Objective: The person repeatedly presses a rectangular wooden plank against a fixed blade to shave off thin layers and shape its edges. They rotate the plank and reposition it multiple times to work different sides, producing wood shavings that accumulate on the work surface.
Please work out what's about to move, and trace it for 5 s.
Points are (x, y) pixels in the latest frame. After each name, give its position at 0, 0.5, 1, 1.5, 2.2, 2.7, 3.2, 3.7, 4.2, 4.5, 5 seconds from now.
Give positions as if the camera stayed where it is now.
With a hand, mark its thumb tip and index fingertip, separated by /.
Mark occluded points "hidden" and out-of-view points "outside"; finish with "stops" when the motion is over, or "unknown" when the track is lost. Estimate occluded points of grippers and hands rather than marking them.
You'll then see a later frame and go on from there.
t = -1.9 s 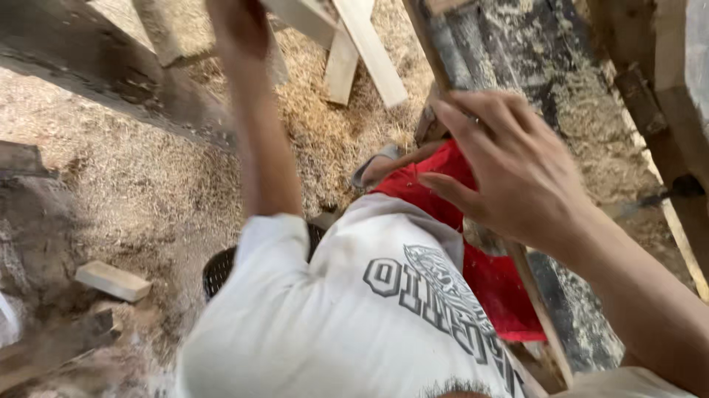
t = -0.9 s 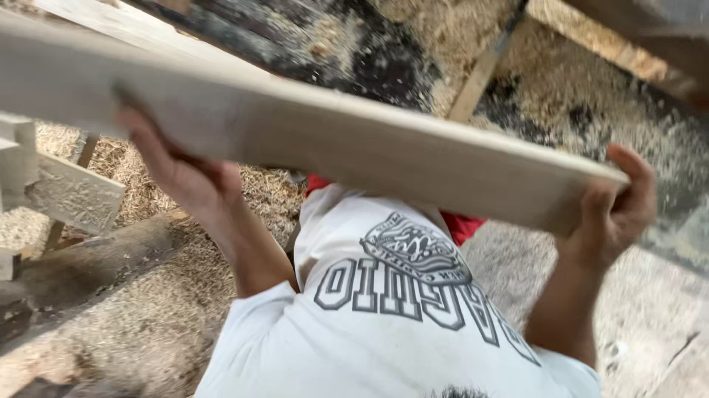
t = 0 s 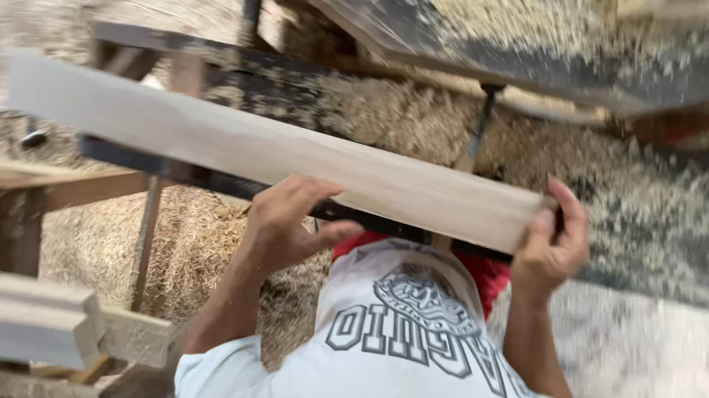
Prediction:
long pale wooden plank: (282, 153) (358, 177) (360, 169) (361, 170) (362, 163) (365, 155) (346, 161) (368, 165) (374, 160) stops
left hand: (353, 222)/(335, 183) (404, 241)/(385, 166) (393, 228)/(372, 158) (392, 227)/(371, 158) (399, 221)/(376, 150) (398, 214)/(377, 139) (396, 217)/(378, 142) (400, 223)/(377, 157) (405, 220)/(380, 153) stops
right hand: (548, 207)/(558, 183) (542, 226)/(549, 211) (521, 205)/(534, 200) (523, 203)/(534, 198) (535, 194)/(546, 186) (552, 190)/(560, 169) (538, 199)/(542, 185) (545, 203)/(550, 195) (550, 194)/(552, 190) (548, 182)/(550, 180) (548, 188)/(554, 183)

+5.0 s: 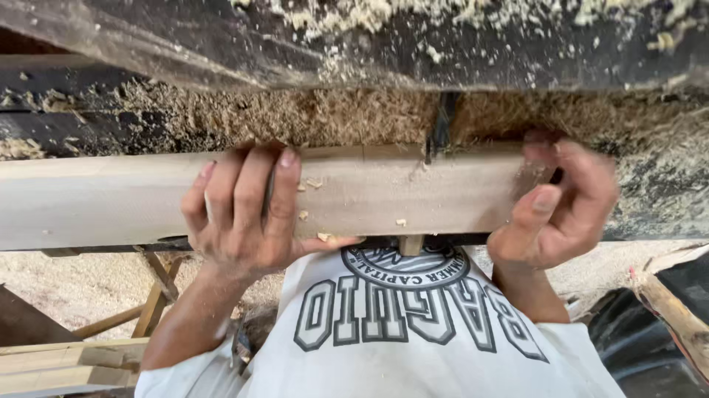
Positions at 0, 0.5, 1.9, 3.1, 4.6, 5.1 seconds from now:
long pale wooden plank: (282, 195) (289, 209) (281, 208) (297, 198) (309, 203) (304, 193)
left hand: (354, 245)/(293, 157) (359, 251)/(307, 171) (363, 247)/(312, 164) (374, 243)/(317, 165) (385, 246)/(330, 168) (387, 247)/(326, 157)
right hand: (548, 196)/(561, 161) (547, 214)/(560, 182) (547, 207)/(561, 178) (577, 199)/(592, 167) (576, 204)/(600, 171) (574, 180)/(604, 145)

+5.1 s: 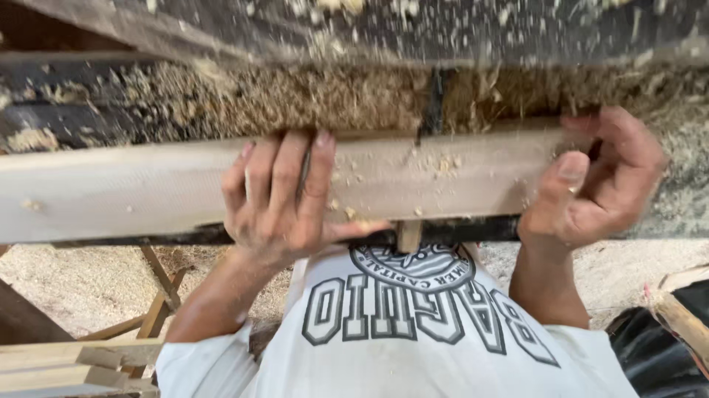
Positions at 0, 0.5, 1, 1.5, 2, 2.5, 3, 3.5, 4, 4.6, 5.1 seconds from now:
long pale wooden plank: (301, 182) (307, 201) (312, 198) (313, 191) (304, 201) (317, 207) (319, 201) (321, 197) (321, 189) (325, 181) (312, 173)
left hand: (383, 239)/(322, 146) (382, 247)/(339, 171) (388, 245)/(341, 169) (384, 238)/(340, 161) (391, 243)/(340, 156) (395, 251)/(355, 175) (396, 247)/(359, 170) (404, 240)/(355, 164) (397, 228)/(347, 143) (392, 234)/(347, 141) (388, 234)/(345, 140)
right hand: (564, 165)/(594, 132) (560, 200)/(586, 176) (563, 199)/(597, 173) (573, 191)/(602, 164) (574, 174)/(603, 147) (578, 196)/(608, 173) (572, 197)/(603, 172) (586, 188)/(619, 157) (589, 164)/(621, 141) (589, 166)/(619, 145) (583, 166)/(605, 145)

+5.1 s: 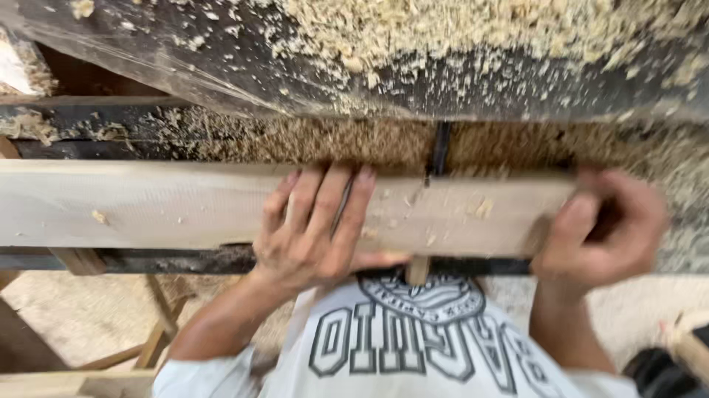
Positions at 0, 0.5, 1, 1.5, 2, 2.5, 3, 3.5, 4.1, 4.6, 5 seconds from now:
long pale wooden plank: (327, 208) (317, 223) (311, 206) (298, 226) (305, 214) (280, 212) (287, 212) (332, 212) (292, 208) (330, 206) (230, 189)
left hand: (397, 267)/(358, 178) (391, 264)/(348, 180) (377, 265)/(335, 180) (372, 260)/(330, 179) (367, 263)/(323, 181) (353, 261)/(303, 179) (357, 257)/(306, 172) (395, 262)/(358, 175) (357, 256)/(308, 170) (405, 255)/(368, 169) (385, 262)/(340, 172)
right hand: (579, 206)/(598, 186) (544, 214)/(564, 193) (539, 213)/(561, 195) (536, 212)/(551, 195) (527, 208)/(542, 195) (509, 198)/(523, 189) (504, 202)/(521, 187) (560, 199)/(585, 186) (500, 197)/(526, 175) (565, 187)/(591, 175) (568, 191)/(576, 171)

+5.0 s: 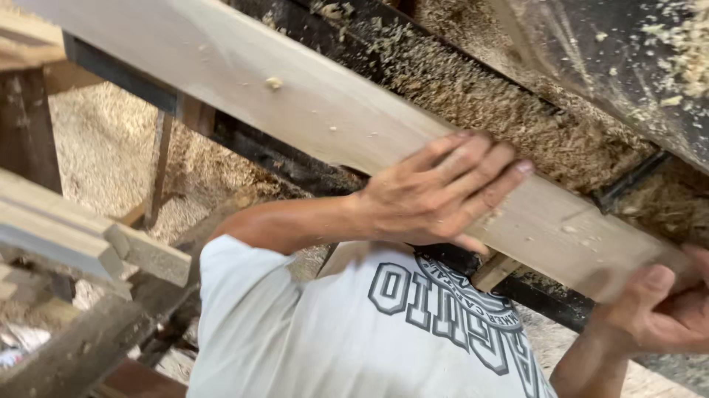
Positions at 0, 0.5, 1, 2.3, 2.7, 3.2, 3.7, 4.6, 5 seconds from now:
long pale wooden plank: (354, 124) (433, 191) (456, 192) (447, 219) (455, 212) (463, 206) (470, 190) (461, 218) (466, 214)
left hand: (492, 260)/(521, 166) (463, 266)/(481, 180) (488, 264)/(510, 177) (432, 256)/(436, 164) (440, 247)/(439, 149) (452, 244)/(454, 143) (450, 235)/(449, 126) (445, 255)/(443, 162) (449, 255)/(447, 158)
right hand: (657, 278)/(664, 264) (608, 292)/(632, 278) (642, 292)/(674, 279) (508, 320)/(603, 289) (514, 310)/(613, 280) (524, 305)/(626, 275) (541, 289)/(659, 257) (525, 310)/(628, 283) (532, 313)/(634, 281)

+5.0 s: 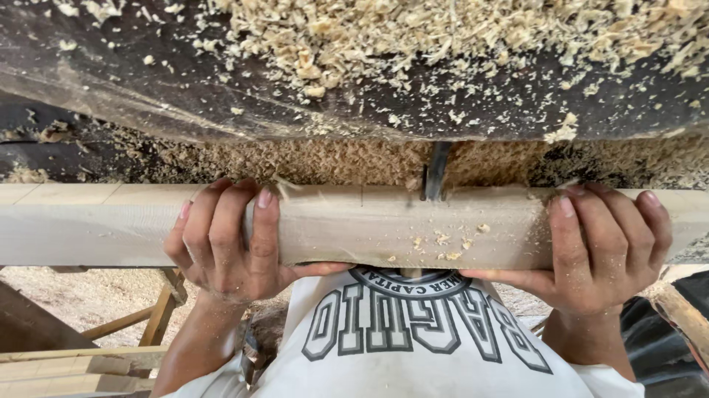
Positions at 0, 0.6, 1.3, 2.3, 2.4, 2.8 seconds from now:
left hand: (343, 274)/(267, 194) (340, 260)/(260, 187) (346, 272)/(282, 193) (346, 263)/(270, 183) (348, 261)/(274, 181) (352, 260)/(276, 183)
right hand: (474, 275)/(553, 202) (494, 256)/(578, 179) (471, 279)/(560, 215) (484, 270)/(572, 196) (491, 268)/(579, 191) (496, 267)/(580, 185)

